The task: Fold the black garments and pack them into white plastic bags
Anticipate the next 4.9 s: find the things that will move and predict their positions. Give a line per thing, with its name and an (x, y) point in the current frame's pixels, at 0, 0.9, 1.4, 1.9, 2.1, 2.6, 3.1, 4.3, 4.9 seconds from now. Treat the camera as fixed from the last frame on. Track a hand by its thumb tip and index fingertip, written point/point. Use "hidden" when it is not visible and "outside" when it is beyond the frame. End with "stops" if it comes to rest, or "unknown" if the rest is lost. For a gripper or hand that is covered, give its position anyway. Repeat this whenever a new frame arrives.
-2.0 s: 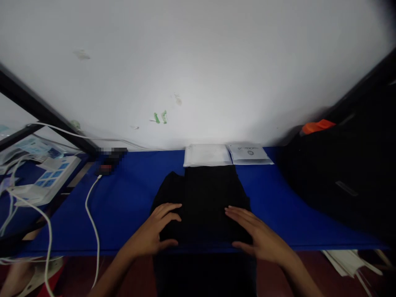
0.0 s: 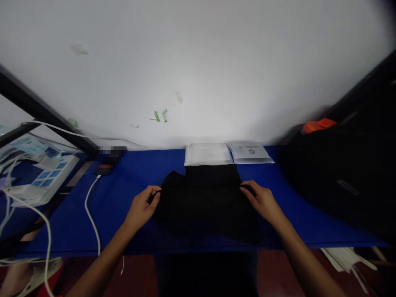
black garment: (202, 200) (206, 199) (204, 197) (204, 201) (204, 201) (205, 196) (206, 199) (221, 203) (229, 208)
left hand: (158, 194)/(160, 191) (187, 203)/(191, 202) (172, 179)/(171, 176) (168, 203)/(166, 206) (168, 205)/(166, 197) (176, 176)/(171, 171) (180, 190)/(173, 186) (219, 195)/(220, 193) (203, 161)/(204, 162)
right hand: (243, 189)/(240, 187) (246, 197)/(243, 197) (245, 192)/(243, 197) (241, 195)/(241, 194) (242, 195)/(241, 192) (244, 193)/(243, 192) (245, 194)/(243, 193) (241, 212)/(226, 204) (243, 222)/(231, 214)

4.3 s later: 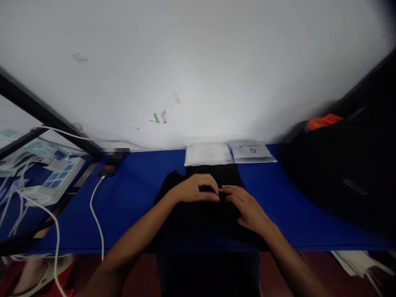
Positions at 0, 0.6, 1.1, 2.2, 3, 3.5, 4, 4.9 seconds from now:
black garment: (220, 203) (230, 209) (226, 189) hidden (216, 189) (213, 197) hidden hidden
white plastic bag with logo: (209, 154) (210, 154) (215, 166) (216, 184) (214, 184) (209, 192) (256, 141) (250, 146)
left hand: (217, 195)/(218, 193) (203, 161)/(204, 162) (203, 178)/(214, 168) (202, 211)/(225, 204) (197, 199)/(200, 204) (197, 208)/(202, 211) (179, 198)/(181, 198) (174, 235)/(179, 219)
right hand: (241, 212)/(225, 205) (243, 223)/(230, 215) (235, 201)/(235, 197) (213, 199)/(206, 191) (223, 193)/(217, 193) (226, 193)/(216, 181) (262, 155)/(251, 140) (232, 243)/(219, 213)

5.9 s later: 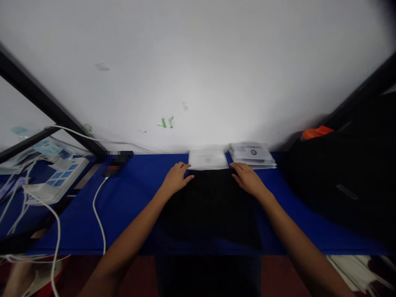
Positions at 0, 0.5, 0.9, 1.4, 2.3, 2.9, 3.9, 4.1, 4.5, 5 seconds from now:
black garment: (209, 191) (211, 187) (213, 189) (212, 196) (209, 197) (205, 194) (212, 196) (213, 195) (229, 198) (230, 194)
left hand: (192, 175)/(191, 169) (192, 182)/(195, 182) (190, 197)/(195, 198) (191, 206)/(195, 201) (174, 203)/(175, 206) (167, 185)/(161, 186) (187, 196)/(178, 193) (184, 189)/(179, 189) (218, 212)/(218, 196) (219, 202)/(223, 196)
right hand: (234, 174)/(229, 166) (235, 176)/(232, 172) (234, 178)/(227, 168) (243, 201)/(244, 201) (243, 196)/(244, 197) (246, 195)/(245, 195) (247, 196)/(246, 195) (248, 195)/(247, 195) (249, 196)/(248, 196) (237, 209)/(236, 188)

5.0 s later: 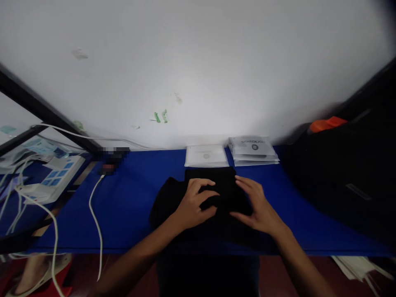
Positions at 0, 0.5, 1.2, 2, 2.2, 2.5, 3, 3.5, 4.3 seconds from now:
black garment: (225, 200) (228, 213) (218, 200) hidden hidden hidden (215, 191) (211, 194) (215, 200)
white plastic bag with logo: (206, 156) (207, 156) (211, 175) (213, 189) (212, 189) (212, 188) (212, 186) (213, 188) (210, 195)
left hand: (215, 203)/(219, 196) (199, 165)/(201, 165) (199, 196)/(216, 183) (206, 222)/(228, 205) (203, 221)/(225, 203) (198, 212)/(216, 203) (195, 204)/(203, 204) (199, 206)/(204, 208) (194, 213)/(199, 215)
right hand: (235, 208)/(234, 187) (240, 226)/(224, 215) (227, 204)/(215, 193) (211, 207)/(201, 200) (213, 203)/(205, 199) (214, 209)/(208, 204) (212, 212)/(207, 203) (214, 204)/(208, 203) (233, 198)/(226, 183)

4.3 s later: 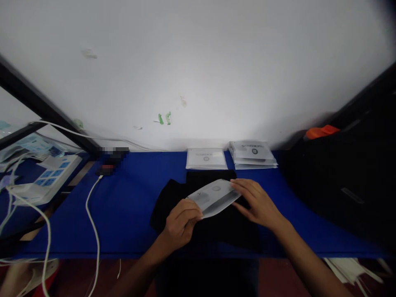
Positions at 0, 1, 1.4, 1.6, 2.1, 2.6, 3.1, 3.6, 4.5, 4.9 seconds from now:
black garment: (212, 224) (212, 224) (212, 224) (212, 224) (212, 224) (207, 197) (210, 194) (206, 204) (205, 205) (208, 199)
white plastic bag with logo: (214, 197) (254, 150) stops
left hand: (198, 215)/(204, 217) (185, 209)/(189, 208) (181, 216)/(183, 215) (175, 241)/(177, 228) (161, 223)/(164, 221) (180, 178)/(180, 175) (187, 191)/(190, 190) (170, 187)/(171, 179) (162, 203)/(159, 203) (183, 183)/(179, 177)
right hand: (235, 201)/(228, 186) (254, 161)/(252, 145) (250, 171)/(253, 153) (234, 227)/(227, 199) (251, 237)/(246, 233) (235, 178)/(232, 172) (240, 183)/(233, 179) (238, 204)/(235, 200) (240, 198)/(239, 190) (241, 197)/(240, 190)

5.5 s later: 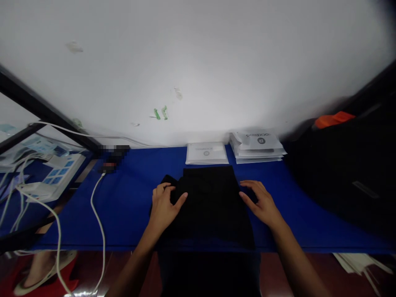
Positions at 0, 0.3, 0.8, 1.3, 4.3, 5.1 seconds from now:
black garment: (207, 199) (210, 197) (224, 201) (228, 203) hidden (206, 194)
white plastic bag with logo: (207, 153) (207, 153) (207, 153) (207, 153) (207, 183) (206, 182)
left hand: (185, 194)/(177, 189) (188, 188)/(185, 186) (215, 208)/(218, 200) (219, 210)/(224, 209) (204, 217)/(225, 189) (196, 201)/(196, 198)
right hand: (242, 193)/(240, 186) (243, 193)/(242, 186) (242, 195)/(240, 188) (241, 206)/(224, 192) unknown

